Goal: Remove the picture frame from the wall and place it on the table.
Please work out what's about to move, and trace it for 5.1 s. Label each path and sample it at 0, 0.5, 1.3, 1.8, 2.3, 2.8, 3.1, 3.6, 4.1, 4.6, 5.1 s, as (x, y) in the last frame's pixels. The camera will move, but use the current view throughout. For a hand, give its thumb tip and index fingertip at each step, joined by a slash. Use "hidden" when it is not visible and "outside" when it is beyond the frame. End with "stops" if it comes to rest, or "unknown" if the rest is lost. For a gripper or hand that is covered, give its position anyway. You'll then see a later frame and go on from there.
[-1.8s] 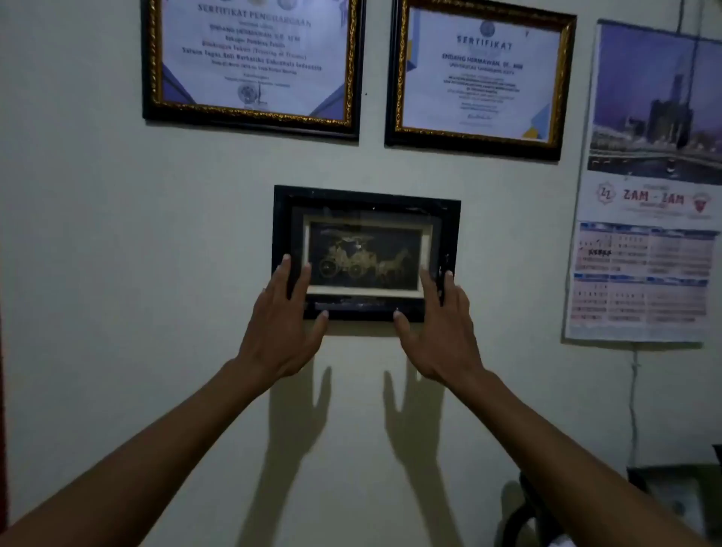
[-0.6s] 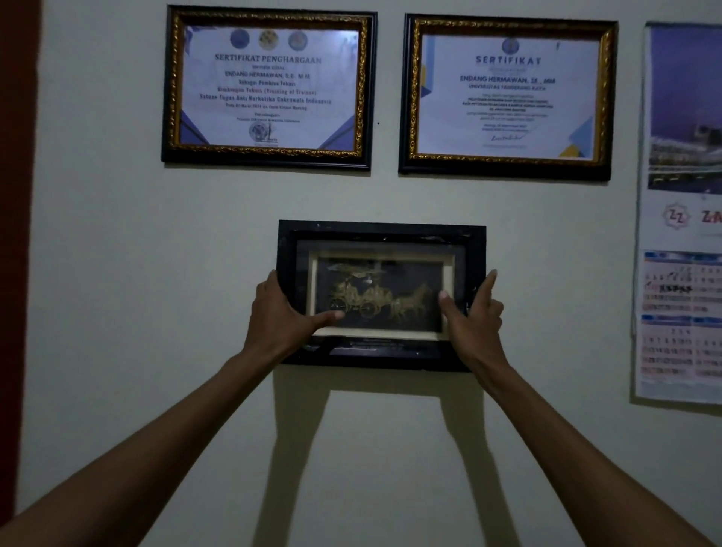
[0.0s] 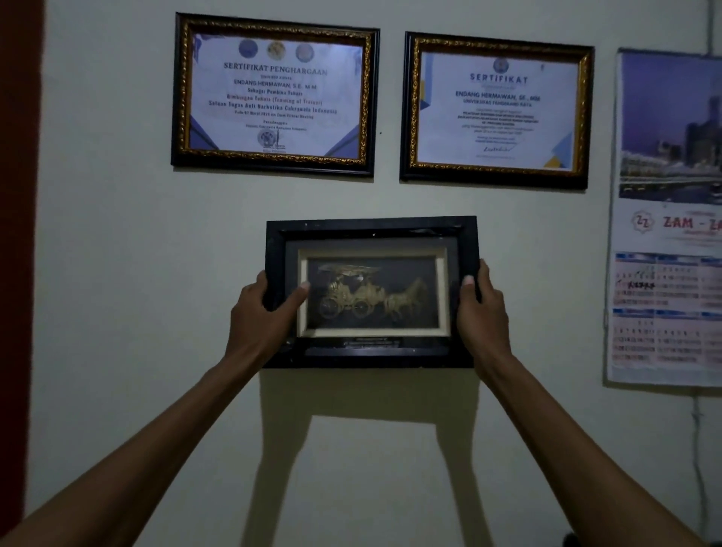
black picture frame with gold horse carriage: (371, 293) (325, 478) outside outside outside outside outside outside outside outside outside
left hand: (306, 286)/(287, 272) (223, 460)/(223, 434) outside outside outside (415, 497)/(414, 506) (392, 499)/(401, 508) (353, 531)/(365, 537) outside outside outside
right hand: (471, 277)/(485, 259) (451, 473)/(452, 440) outside outside outside outside outside outside outside outside outside

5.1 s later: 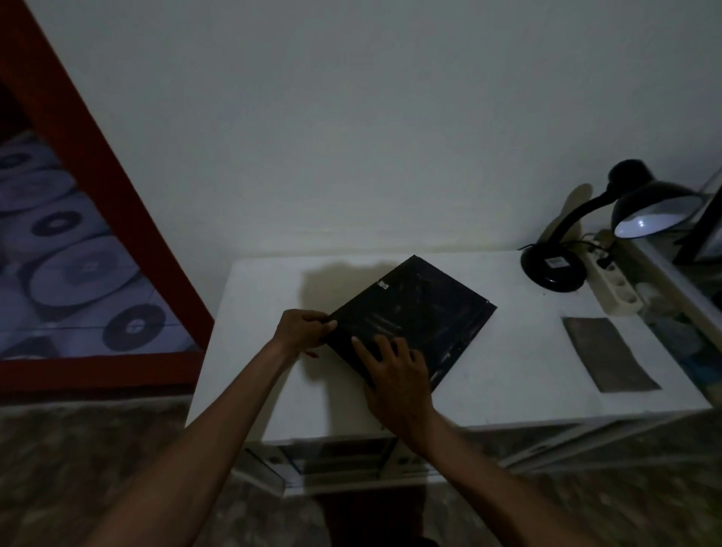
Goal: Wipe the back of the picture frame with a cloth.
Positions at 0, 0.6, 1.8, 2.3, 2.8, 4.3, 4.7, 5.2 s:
grey cloth: (608, 354) (608, 354) (608, 354) (608, 354) (611, 334) (489, 317) (503, 322) (519, 313)
left hand: (336, 326)/(329, 322) (341, 326)/(335, 312) (363, 340)/(332, 341) (442, 329)/(424, 292) (552, 362)/(535, 330) (455, 306)/(453, 300) (499, 331)/(489, 283) (502, 303)/(503, 296)
right hand: (365, 386)/(360, 342) (368, 399)/(360, 365) (371, 394)/(366, 362) (479, 333)/(493, 309) (580, 350)/(599, 337) (487, 287)/(471, 292) (496, 305)/(487, 289) (503, 308)/(514, 274)

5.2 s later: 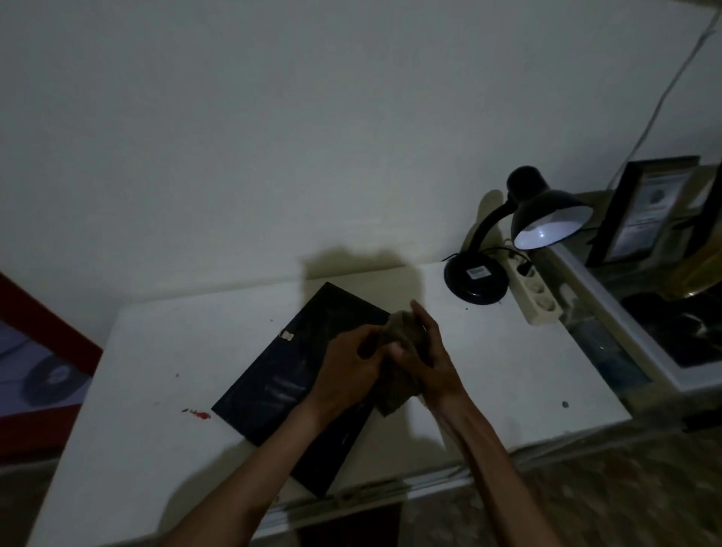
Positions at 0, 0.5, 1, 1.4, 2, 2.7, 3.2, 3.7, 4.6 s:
grey cloth: (398, 361) (392, 335) (344, 294) (344, 299) (334, 291) (338, 314) (336, 320) (342, 323) (328, 307)
left hand: (394, 342)/(396, 333) (374, 316)/(361, 333) (340, 370)/(284, 318) (350, 380)/(280, 320) (350, 377)/(289, 313) (349, 379)/(295, 321) stops
right hand: (389, 350)/(408, 305) (377, 319)/(374, 305) (344, 306)/(335, 274) (353, 305)/(331, 304) (341, 298)/(327, 292) (350, 326)/(338, 315) (355, 328)/(330, 311) (370, 338)/(343, 313) (347, 322)/(319, 300)

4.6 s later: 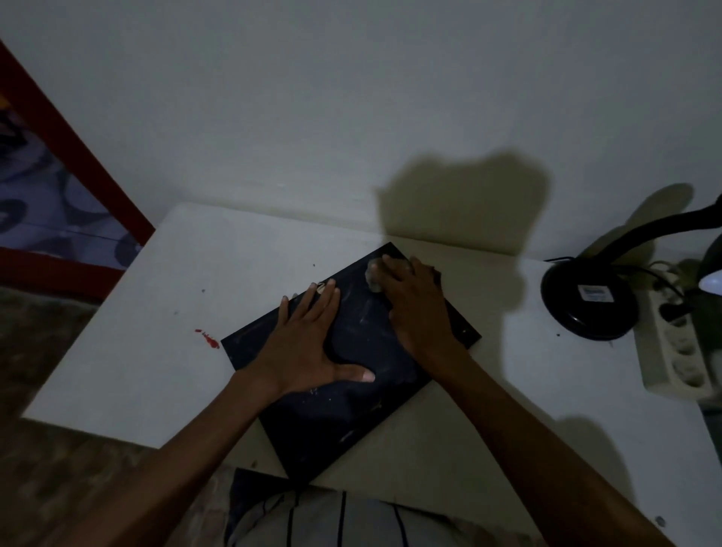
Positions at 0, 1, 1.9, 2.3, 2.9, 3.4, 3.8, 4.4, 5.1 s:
grey cloth: (378, 276) (379, 303) (347, 342) (342, 336) (356, 305) (350, 317) (344, 313) (357, 351) (422, 334)
left hand: (372, 373)/(338, 282) (357, 381)/(333, 285) (344, 397)/(317, 294) stops
right hand: (397, 300)/(372, 263) (406, 334)/(381, 295) (375, 375)/(341, 330) (368, 368)/(336, 326) (388, 325)/(352, 288) (385, 334)/(344, 296) (378, 334)/(340, 298) (392, 381)/(355, 330) (441, 355)/(426, 325)

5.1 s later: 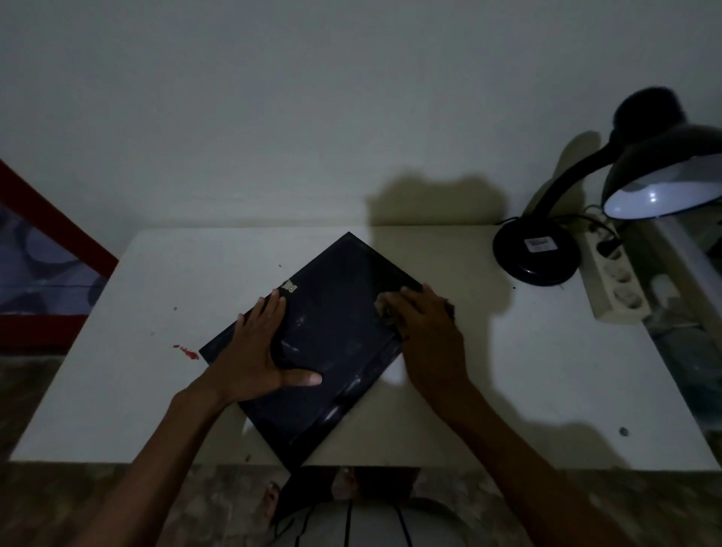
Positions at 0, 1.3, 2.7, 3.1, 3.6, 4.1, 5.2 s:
black picture frame with gold horse carriage: (327, 342) (323, 342) (317, 332) (317, 332) (314, 336) (314, 337) (299, 341)
grey cloth: (387, 308) (383, 290) (322, 253) (331, 330) (338, 342) (319, 370) (304, 370)
left hand: (322, 377)/(283, 291) (322, 377)/(283, 290) (321, 373)/(280, 288) (320, 373)/(280, 288) (317, 404)/(275, 314) (316, 405)/(276, 315) (263, 415)/(249, 320)
right hand: (408, 323)/(389, 299) (408, 311)/(389, 274) (344, 271)/(329, 237) (350, 342)/(330, 312) (370, 373)/(348, 327) (357, 396)/(321, 360) (331, 401)/(310, 348)

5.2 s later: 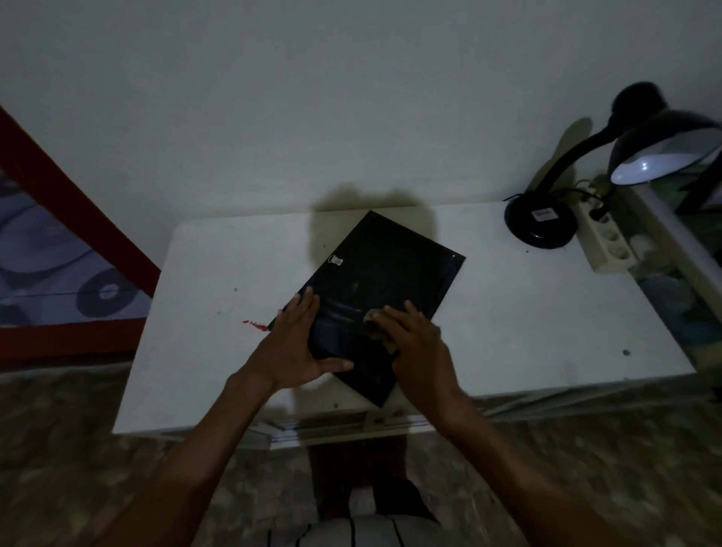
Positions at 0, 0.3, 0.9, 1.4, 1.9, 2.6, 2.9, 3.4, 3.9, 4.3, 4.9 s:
grey cloth: (376, 327) (366, 339) (356, 363) (356, 343) (356, 325) (363, 355) (369, 284) (363, 305) (359, 286) (371, 314) (376, 300)
left hand: (353, 363)/(318, 290) (349, 350)/(316, 291) (332, 346)/(315, 294) (317, 335)/(310, 293) (322, 339)/(305, 293) stops
right hand: (402, 350)/(379, 308) (382, 383)/(369, 334) (376, 397)/(353, 359) (384, 368)/(352, 336) (384, 346)/(351, 315) (393, 365)/(355, 345) (390, 300)/(365, 266) (390, 319)/(358, 288) (385, 300)/(354, 272) (400, 329)/(364, 303) (404, 307)/(374, 287)

